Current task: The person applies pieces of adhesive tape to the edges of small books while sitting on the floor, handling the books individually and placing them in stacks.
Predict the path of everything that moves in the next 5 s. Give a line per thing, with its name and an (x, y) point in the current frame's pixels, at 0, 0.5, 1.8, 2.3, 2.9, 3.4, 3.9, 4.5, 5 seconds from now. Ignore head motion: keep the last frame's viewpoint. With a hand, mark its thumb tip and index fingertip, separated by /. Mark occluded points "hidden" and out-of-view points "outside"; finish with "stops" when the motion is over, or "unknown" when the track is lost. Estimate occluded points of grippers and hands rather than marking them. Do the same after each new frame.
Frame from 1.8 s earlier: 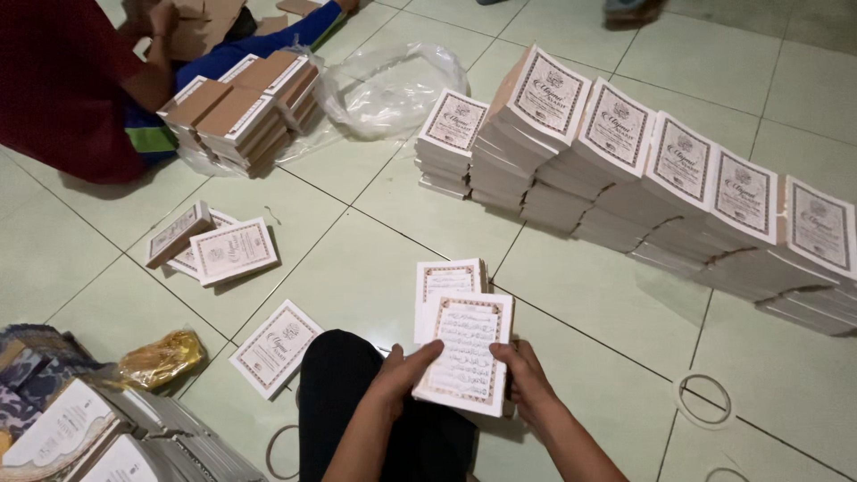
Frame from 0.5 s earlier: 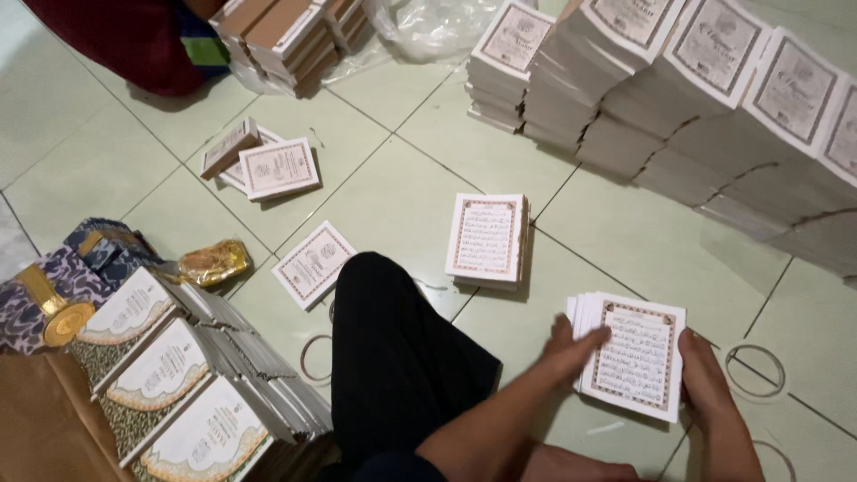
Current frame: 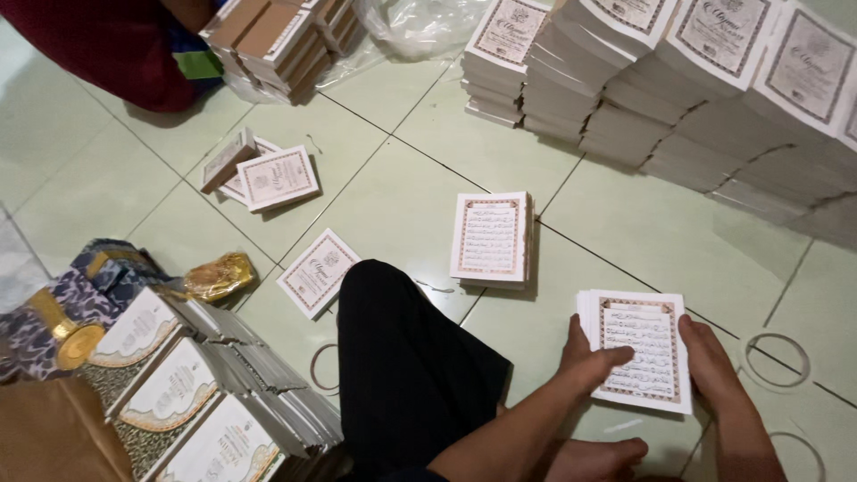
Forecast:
left hand: (629, 361)/(597, 328) (592, 343)/(570, 309) (645, 308)/(651, 310) (671, 304)/(678, 307) (665, 300)/(673, 303) (666, 301)/(674, 298) (667, 299)/(674, 301) (693, 379)/(680, 310) (686, 415)/(678, 312)
right hand: (687, 324)/(673, 335) (749, 395)/(739, 393) (681, 432)/(679, 430) (686, 436)/(679, 438) (685, 432)/(677, 434) (686, 432)/(677, 433) (687, 430)/(679, 430) (677, 421)/(681, 422) (677, 428)/(683, 424)

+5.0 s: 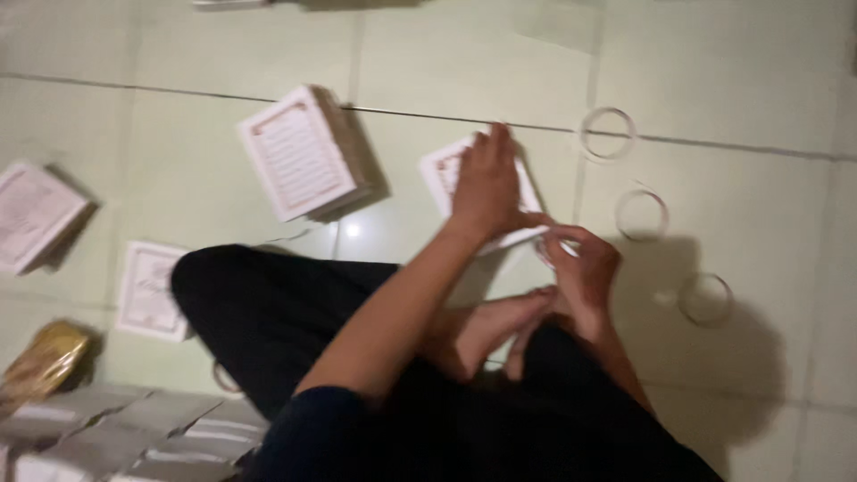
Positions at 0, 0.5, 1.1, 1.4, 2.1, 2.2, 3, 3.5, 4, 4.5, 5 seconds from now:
small white book with ornate border and Arabic text: (485, 190) (488, 191) (483, 197) (482, 202) (517, 242) (544, 243) (611, 267) (641, 321) (644, 309) stops
thin roll of white adhesive tape: (552, 252) (553, 255) (555, 259) (550, 273) (566, 301) (586, 301) (663, 315) (707, 370) (581, 276) (544, 272) (530, 274)
left hand: (548, 234)/(507, 142) (552, 230)/(507, 133) (527, 225)/(469, 170) (479, 226)/(423, 186) (492, 270)/(496, 230) (515, 266)/(520, 232) (543, 261)/(551, 215) (522, 251)/(525, 230) (561, 255)/(562, 225) (535, 272)/(542, 239) (509, 237)/(514, 225)
right hand: (549, 246)/(552, 240) (589, 240)/(588, 246) (552, 255)/(559, 235) (544, 265)/(556, 247) (576, 265)/(581, 256) (598, 266)/(611, 253) (649, 291)/(648, 281) (682, 353)/(667, 338) (583, 278)/(580, 244) (531, 290)/(535, 252) (523, 265)/(530, 244)

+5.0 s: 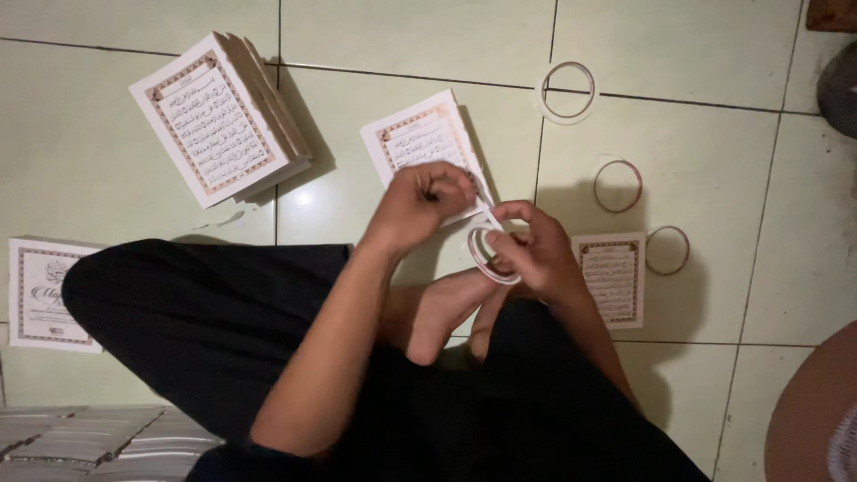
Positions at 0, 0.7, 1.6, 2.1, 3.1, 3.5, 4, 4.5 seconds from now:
left hand: (472, 213)/(476, 199) (453, 107)/(457, 109) (455, 101)/(457, 102) (451, 102)/(456, 105) (458, 100)/(455, 98) (452, 99)/(453, 98) (450, 101)/(456, 103) (448, 105)/(453, 109)
right hand: (488, 242)/(494, 217) (498, 224)/(494, 226) (495, 214)/(493, 216) stops

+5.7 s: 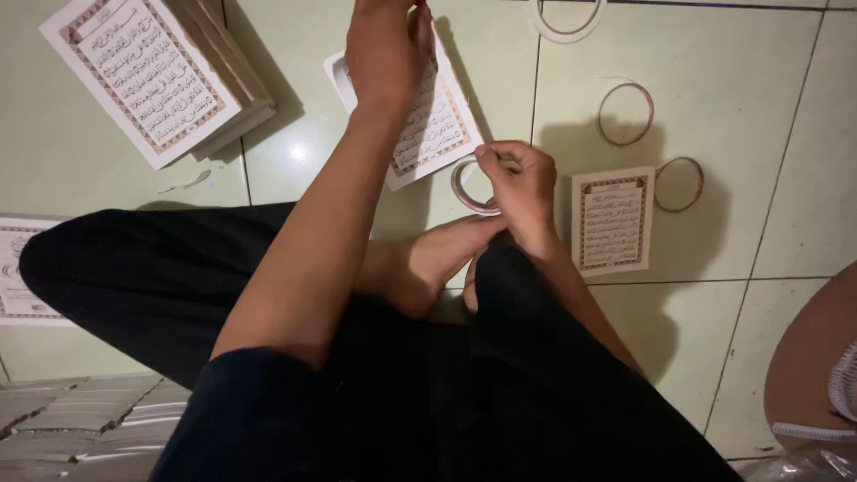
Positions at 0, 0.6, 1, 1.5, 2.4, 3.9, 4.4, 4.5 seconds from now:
small white book with ornate border and Arabic text: (423, 112) (423, 112) (423, 112) (423, 112) (437, 143) (597, 222) (569, 112) (568, 107)
thin roll of white adhesive tape: (478, 185) (483, 184) (497, 184) (518, 173) (534, 214) (627, 289) (612, 194) (611, 185)
left hand: (413, 18)/(424, 22) (423, 37)/(410, 39) (430, 34)/(425, 23) (434, 21)/(424, 13) (419, 198)/(387, 194) (622, 252)/(566, 188) (580, 165)/(526, 105) (572, 176)/(512, 99)
right hand: (482, 155)/(483, 157) (485, 158)/(488, 154) (494, 157)/(490, 154) (494, 155)/(500, 151) (508, 198)/(537, 191) (631, 265)/(648, 271) (617, 159)/(632, 159) (609, 149)/(636, 149)

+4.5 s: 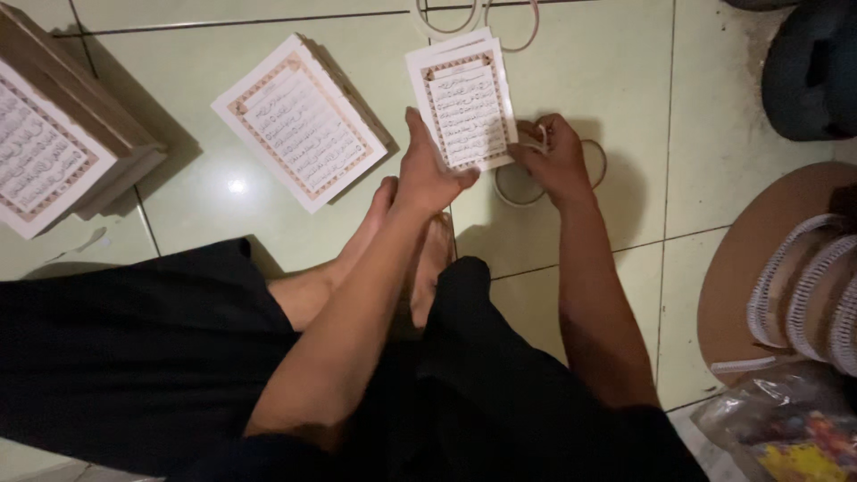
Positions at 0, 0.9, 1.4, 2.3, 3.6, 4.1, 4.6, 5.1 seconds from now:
small white book with ornate border and Arabic text: (467, 110) (472, 98) (473, 92) stops
small stack of white books with Arabic text: (300, 123) (300, 123) (300, 123) (314, 124) (283, 138) (302, 120) stops
thin roll of white adhesive tape: (520, 178) (522, 176) (527, 170) (414, 190) (395, 152) (402, 135) (405, 140) (391, 177)
left hand: (479, 176)/(412, 110) (458, 165)/(456, 120) (455, 157)/(452, 129) (315, 127)/(290, 83) (272, 163)/(244, 150) (300, 151)/(261, 142) (297, 158)/(268, 119) (361, 163)/(358, 137)
right hand: (511, 145)/(535, 140) (518, 152)/(535, 142) (523, 145)/(538, 138) (387, 153)/(411, 141) (364, 147)/(368, 132) (360, 137)/(370, 114) (379, 126)/(374, 117) (380, 171)/(371, 152)

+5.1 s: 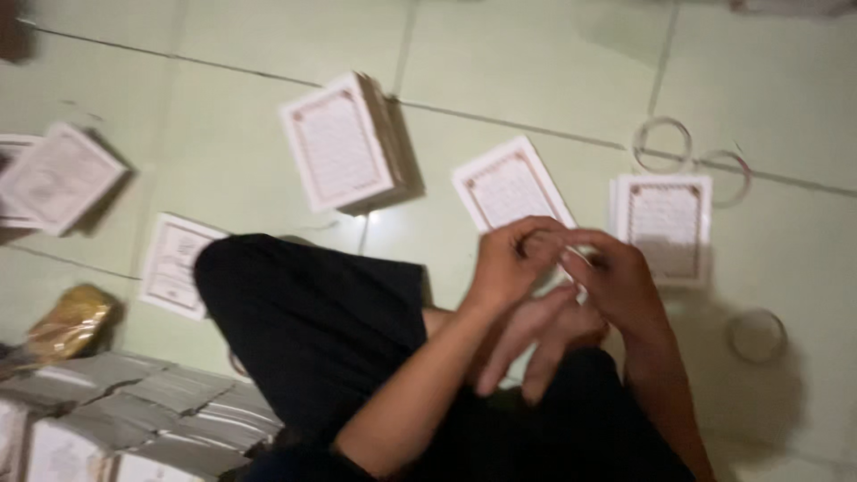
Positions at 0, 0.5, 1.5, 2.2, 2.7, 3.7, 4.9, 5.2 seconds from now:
thin roll of white adhesive tape: (576, 272) (572, 268) (580, 265) (597, 271) (585, 277) stops
left hand: (559, 252)/(566, 232) (555, 277)/(562, 252) (550, 225)/(554, 214) (526, 150)/(530, 147) (532, 148)/(534, 143) (527, 150)/(530, 145) (523, 149)/(531, 154) (518, 149)/(527, 153)
right hand: (566, 262)/(564, 246) (550, 280)/(549, 257) (565, 249)/(571, 236) (602, 249)/(601, 247) (590, 255)/(585, 263) (592, 252)/(590, 256) stops

